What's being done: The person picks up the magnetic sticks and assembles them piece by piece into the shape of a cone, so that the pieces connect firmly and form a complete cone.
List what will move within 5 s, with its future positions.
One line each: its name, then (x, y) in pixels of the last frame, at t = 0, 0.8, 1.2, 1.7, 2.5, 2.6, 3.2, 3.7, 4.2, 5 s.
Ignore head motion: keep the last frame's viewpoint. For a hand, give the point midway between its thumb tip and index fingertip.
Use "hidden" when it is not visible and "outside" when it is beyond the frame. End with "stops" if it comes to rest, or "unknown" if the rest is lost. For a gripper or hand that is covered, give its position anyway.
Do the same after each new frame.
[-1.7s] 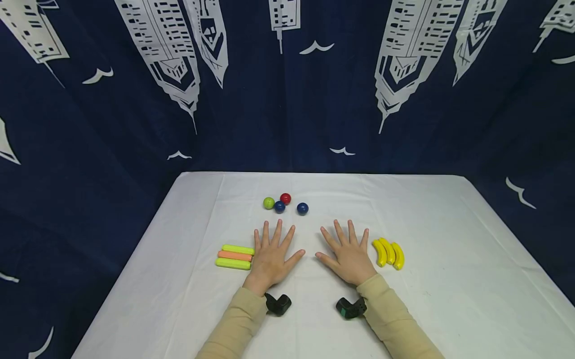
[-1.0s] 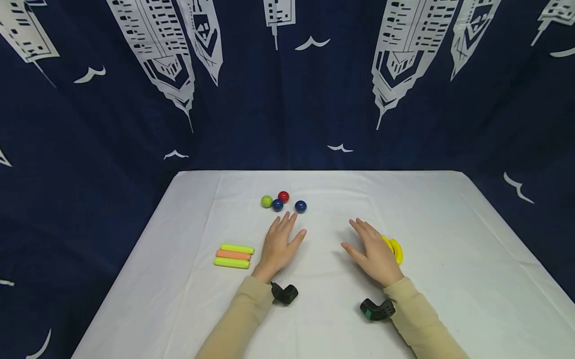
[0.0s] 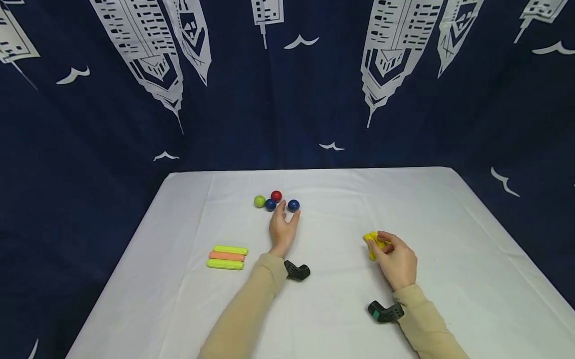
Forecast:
blue magnetic ball: (294, 205) (294, 204) (294, 206) (294, 208) (295, 231) (295, 233) (291, 236) (291, 238) (295, 241) (300, 244)
curved yellow magnetic stick: (389, 246) (389, 246) (389, 246) (392, 247) (386, 237) (378, 233) (323, 245) (317, 252) (315, 257) (315, 259)
left hand: (298, 206) (301, 201) (302, 201) (301, 206) (303, 229) (302, 231) (297, 235) (299, 236) (302, 239) (305, 243)
right hand: (380, 238) (392, 234) (392, 240) (392, 248) (386, 237) (377, 233) (324, 246) (319, 253) stops

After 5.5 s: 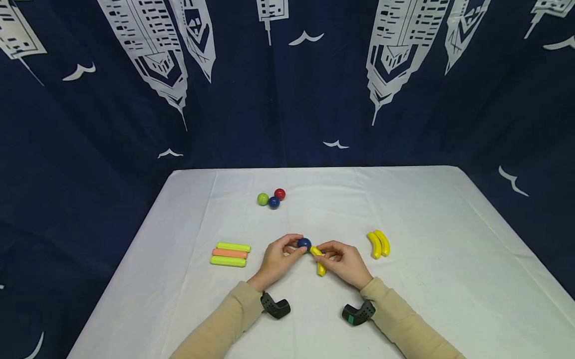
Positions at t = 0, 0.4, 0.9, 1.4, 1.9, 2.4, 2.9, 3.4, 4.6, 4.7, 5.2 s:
blue magnetic ball: (305, 244) (305, 245) (306, 246) (306, 244) (310, 243) (316, 246) (316, 253) (314, 257) stops
curved yellow magnetic stick: (320, 260) (319, 262) (319, 263) (320, 263) (317, 264) (302, 260) (297, 252) stops
left hand: (311, 243) (311, 243) (306, 243) (323, 269) (321, 271) (306, 258) (300, 245) (304, 245) (307, 250) stops
right hand: (322, 254) (322, 255) (323, 249) (315, 242) (315, 242) (321, 245) (323, 255) (322, 256) (384, 241) stops

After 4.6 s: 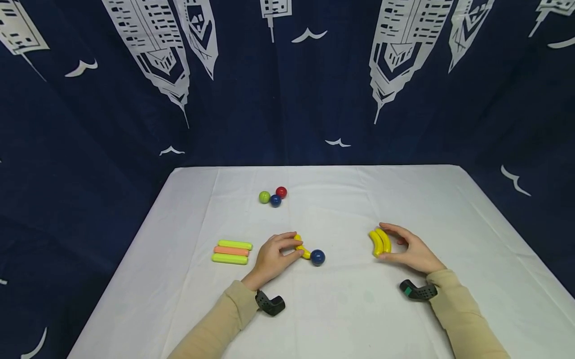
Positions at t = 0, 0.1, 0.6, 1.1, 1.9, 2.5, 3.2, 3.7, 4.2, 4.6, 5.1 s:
curved yellow magnetic stick: (386, 240) (386, 240) (386, 241) (387, 242) (382, 237) (339, 243) (336, 243) (334, 244) (333, 243) (332, 242) (330, 238)
right hand: (385, 240) (385, 240) (385, 243) (385, 243) (379, 238) (336, 245) (333, 245) (332, 245) (331, 245) (330, 245) (333, 234)

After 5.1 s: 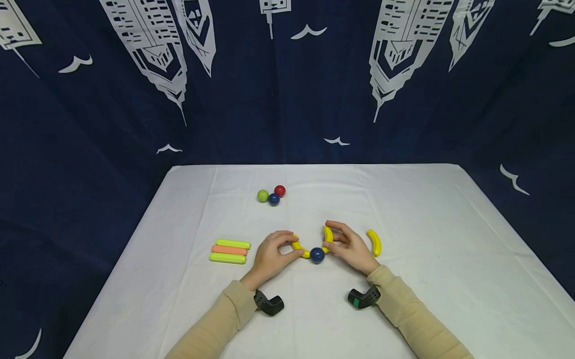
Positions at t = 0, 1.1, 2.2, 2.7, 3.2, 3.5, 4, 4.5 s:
blue magnetic ball: (317, 255) (323, 244) (330, 239) stops
curved yellow magnetic stick: (299, 249) (305, 251) (314, 255) (321, 258) stops
curved yellow magnetic stick: (329, 237) (320, 226) stops
left hand: (307, 246) (303, 248) (296, 224) (284, 207) (283, 197) (284, 195) (285, 198) (289, 202)

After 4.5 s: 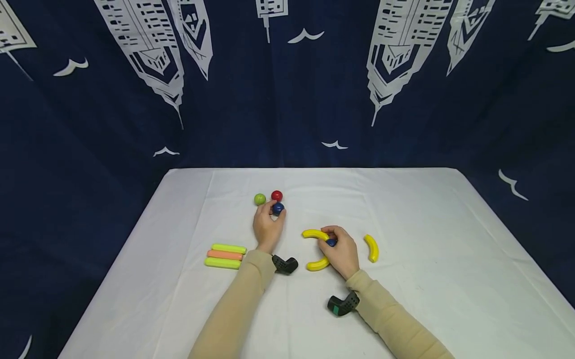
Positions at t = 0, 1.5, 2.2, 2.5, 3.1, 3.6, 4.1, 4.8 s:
blue magnetic ball: (331, 243) (331, 244) (331, 244) (331, 244) (331, 244) (324, 257) (325, 260) (315, 254)
blue magnetic ball: (278, 208) (296, 235) (296, 235) (296, 235) (296, 235) (297, 234) (307, 230) (330, 228)
curved yellow magnetic stick: (319, 265) (318, 266) (318, 266) (318, 265) (318, 265) (306, 269) (305, 265) (301, 244)
curved yellow magnetic stick: (315, 233) (316, 233) (315, 233) (315, 233) (315, 233) (316, 239) (322, 237) (332, 244)
left hand: (286, 206) (304, 234) (304, 234) (304, 234) (304, 234) (303, 234) (311, 239) (312, 247)

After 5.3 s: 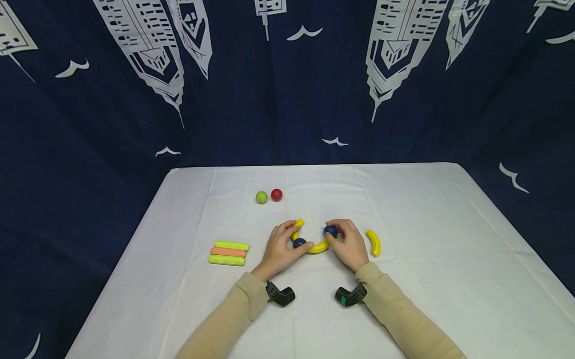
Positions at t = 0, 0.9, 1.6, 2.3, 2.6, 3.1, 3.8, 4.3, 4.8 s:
blue magnetic ball: (299, 244) (292, 231) (292, 231) (292, 232) (294, 234) (297, 239) (297, 239) (297, 240) (298, 250)
blue magnetic ball: (331, 231) (325, 242) (325, 241) (327, 242) (328, 245) (332, 249) (332, 251) (333, 243) (331, 241)
curved yellow magnetic stick: (296, 228) (301, 216) (301, 216) (302, 216) (304, 219) (306, 223) (306, 223) (301, 222) (297, 229)
curved yellow magnetic stick: (375, 242) (375, 242) (375, 242) (366, 234) (354, 231) (345, 233) (342, 234) (336, 224) (324, 224)
left hand: (312, 234) (303, 228) (302, 228) (304, 228) (305, 232) (308, 237) (309, 236) (309, 238) (305, 233)
right hand: (333, 229) (347, 228) (374, 240) (368, 236) (356, 233) (347, 235) (346, 234) (347, 225) (335, 231)

